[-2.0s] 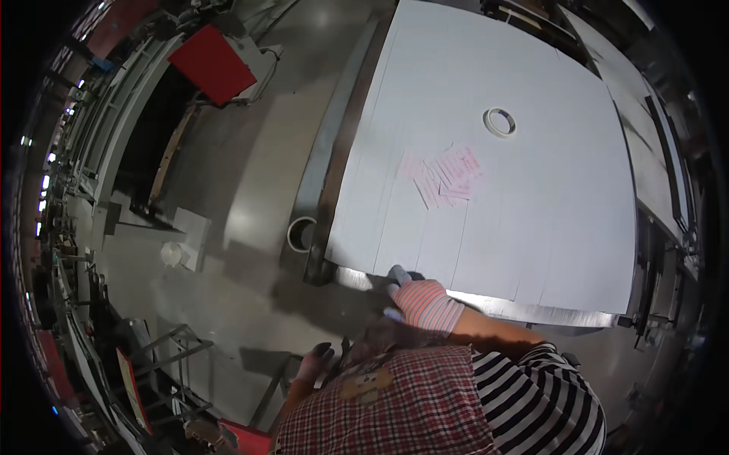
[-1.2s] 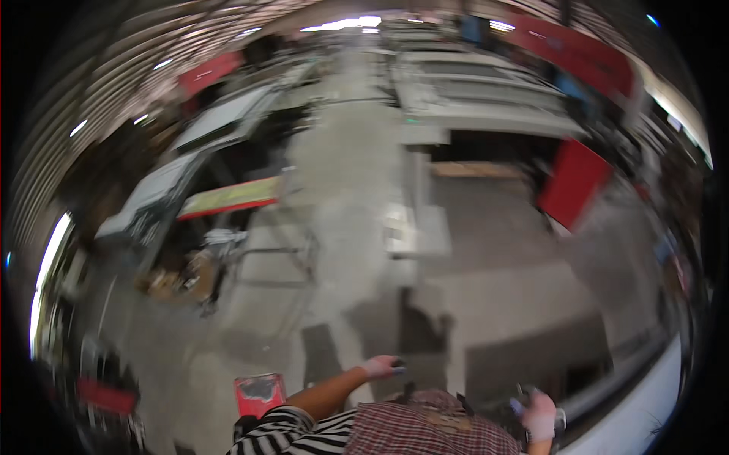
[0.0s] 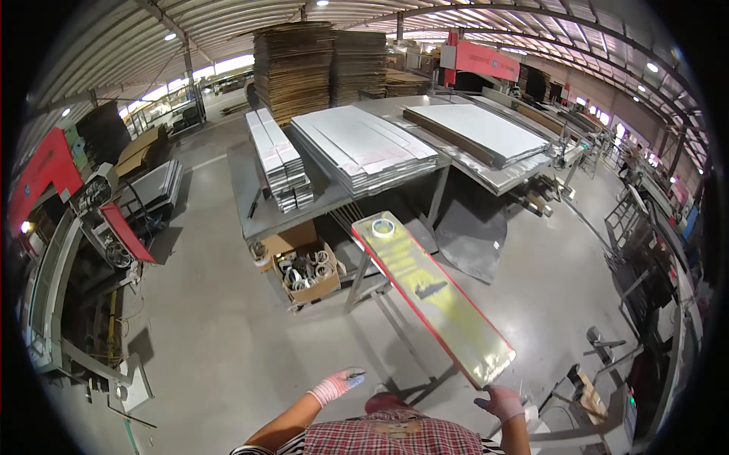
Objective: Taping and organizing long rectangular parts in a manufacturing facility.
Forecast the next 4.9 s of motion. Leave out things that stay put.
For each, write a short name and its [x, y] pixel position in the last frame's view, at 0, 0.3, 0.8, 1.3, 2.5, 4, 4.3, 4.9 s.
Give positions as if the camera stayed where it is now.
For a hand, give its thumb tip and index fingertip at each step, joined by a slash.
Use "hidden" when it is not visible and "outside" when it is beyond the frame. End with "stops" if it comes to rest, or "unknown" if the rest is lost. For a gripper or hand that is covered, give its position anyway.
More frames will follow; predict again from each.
roll of clear tape: [384, 229] [384, 229] [384, 229] [384, 229] [411, 230] [400, 231] [394, 228] [375, 204]
bundle of long white strips: [322, 154] [322, 154] [322, 154] [330, 151] [350, 165] [345, 161] [344, 170] [343, 161]
left hand: [359, 380]/[361, 374] [311, 351]/[311, 346] [350, 202]/[347, 199] [349, 174]/[350, 170] [366, 194]/[367, 190] [367, 234]/[370, 235] [384, 221]/[395, 223] [374, 192]/[381, 196]
right hand: [474, 402]/[485, 390] [431, 298]/[437, 288] [425, 268]/[430, 275] [422, 226]/[423, 229] [414, 237]/[412, 230] [373, 205]/[377, 189] [370, 207]/[371, 189] [374, 177]/[378, 163]

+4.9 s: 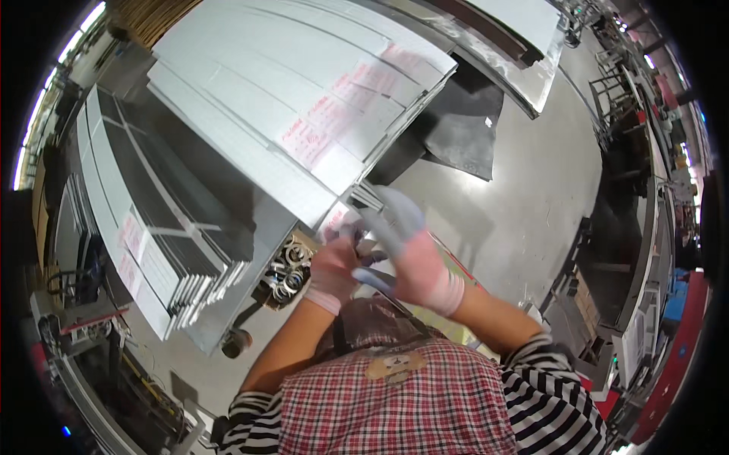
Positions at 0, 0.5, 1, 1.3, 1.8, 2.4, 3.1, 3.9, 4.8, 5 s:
roll of clear tape: [367, 249] hidden hidden hidden [389, 258] [385, 206] [331, 289] hidden [527, 378] hidden
bundle of long white strips: [253, 167] [264, 162] [327, 201] [372, 247] [354, 232] [354, 232] [349, 233] [351, 207] [497, 343] [508, 338]
left hand: [358, 229]/[370, 222] [387, 253]/[366, 233] [363, 270]/[387, 258] [336, 243]/[363, 235] [384, 293]/[369, 284] [357, 264]/[354, 264] [334, 284]/[338, 278] [384, 247]/[361, 232] [485, 356]/[519, 338] [506, 364]/[537, 341]
right hand: [365, 259]/[366, 217] [403, 200]/[404, 196] [464, 274]/[463, 272] [416, 243]/[413, 234] [411, 298]/[370, 298] [379, 245]/[371, 211] [376, 272]/[364, 238] [404, 196]/[411, 192] [530, 387]/[523, 371] [490, 404]/[489, 390]

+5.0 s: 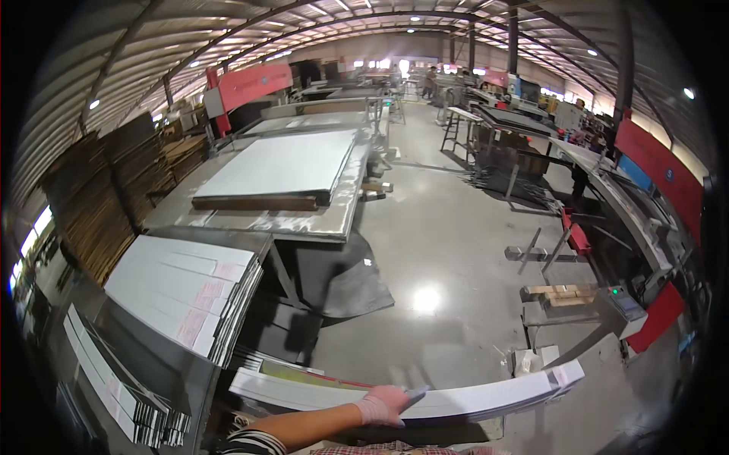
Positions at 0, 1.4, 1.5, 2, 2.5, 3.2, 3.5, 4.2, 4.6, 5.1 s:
bundle of long white strips: [416, 404] outside outside outside outside outside [437, 416] [340, 406] [314, 389] [257, 394]
left hand: [401, 422]/[424, 387] outside outside outside outside outside outside/[363, 427] [306, 409]/[300, 401] [265, 381]/[276, 384] [194, 381]/[210, 370]
right hand: outside/[453, 452] outside outside outside outside outside/[347, 441] [609, 356]/[621, 332] [368, 369]/[366, 371] [268, 366]/[278, 369] [207, 377]/[205, 371]

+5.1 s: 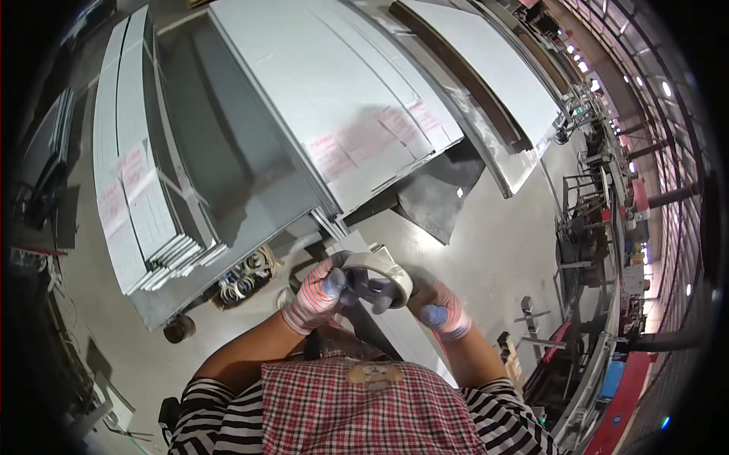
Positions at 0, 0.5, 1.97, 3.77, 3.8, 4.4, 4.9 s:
roll of clear tape: [377, 280] [400, 246] hidden [437, 256] [443, 270] [476, 409] [404, 355]
bundle of long white strips: [401, 330] [401, 330] [380, 299] [390, 325] [391, 325] [406, 359] [265, 257]
left hand: [345, 277]/[366, 262] [384, 286]/[378, 282] [335, 261]/[338, 257] [395, 307]/[399, 288] [395, 310]/[401, 289] [406, 382]/[448, 363] [327, 322]/[344, 285]
right hand: [409, 316]/[384, 282] [396, 280]/[391, 262] [355, 302]/[355, 266] [451, 256]/[450, 235] [466, 275]/[460, 252] [465, 423]/[470, 404] [381, 374]/[394, 337]

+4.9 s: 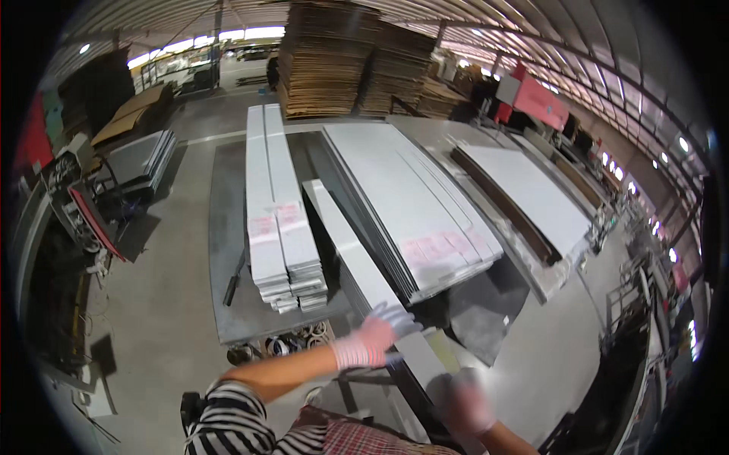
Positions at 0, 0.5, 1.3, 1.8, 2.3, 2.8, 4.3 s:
roll of clear tape: [452, 389] [459, 376] [467, 362] [467, 359] [467, 359] [465, 362] [459, 296]
bundle of long white strips: [370, 290] [315, 210] [335, 182] stops
bundle of long white strips: [374, 210] [374, 210] [374, 210] [374, 210] [379, 219] [409, 248] [414, 237]
left hand: [397, 354]/[415, 323] [363, 318]/[359, 293] [388, 243]/[388, 235] [431, 259]/[432, 246] [397, 257]/[397, 254] [425, 314]/[424, 307] [423, 318]/[417, 330]
right hand: [430, 408]/[445, 377] [398, 320]/[404, 315] [455, 374]/[461, 359] [404, 352]/[410, 354] [428, 299]/[403, 296] [460, 375]/[456, 369] [473, 297]/[475, 295]

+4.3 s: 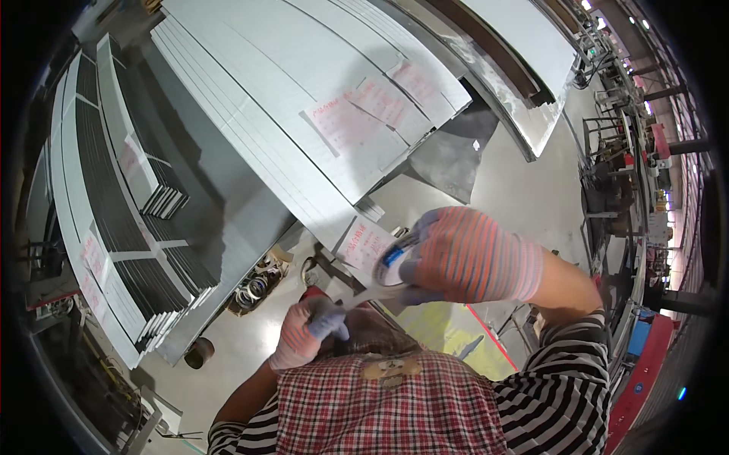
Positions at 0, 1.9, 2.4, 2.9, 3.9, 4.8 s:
roll of clear tape: [395, 264] [396, 223] [366, 281] [383, 226] [363, 268] hidden
bundle of long white strips: [268, 165] [285, 196] [270, 168] [264, 159] [268, 154] [276, 163]
left hand: [338, 313]/[338, 321] [381, 233]/[385, 222] [362, 296]/[354, 271] [375, 263]/[363, 233] [361, 288]/[351, 267] [382, 274]/[367, 248]
right hand: [421, 278]/[425, 269] [369, 290]/[366, 257] [372, 287]/[376, 251] [393, 227]/[390, 224] [380, 290]/[390, 251] [403, 228]/[401, 225]

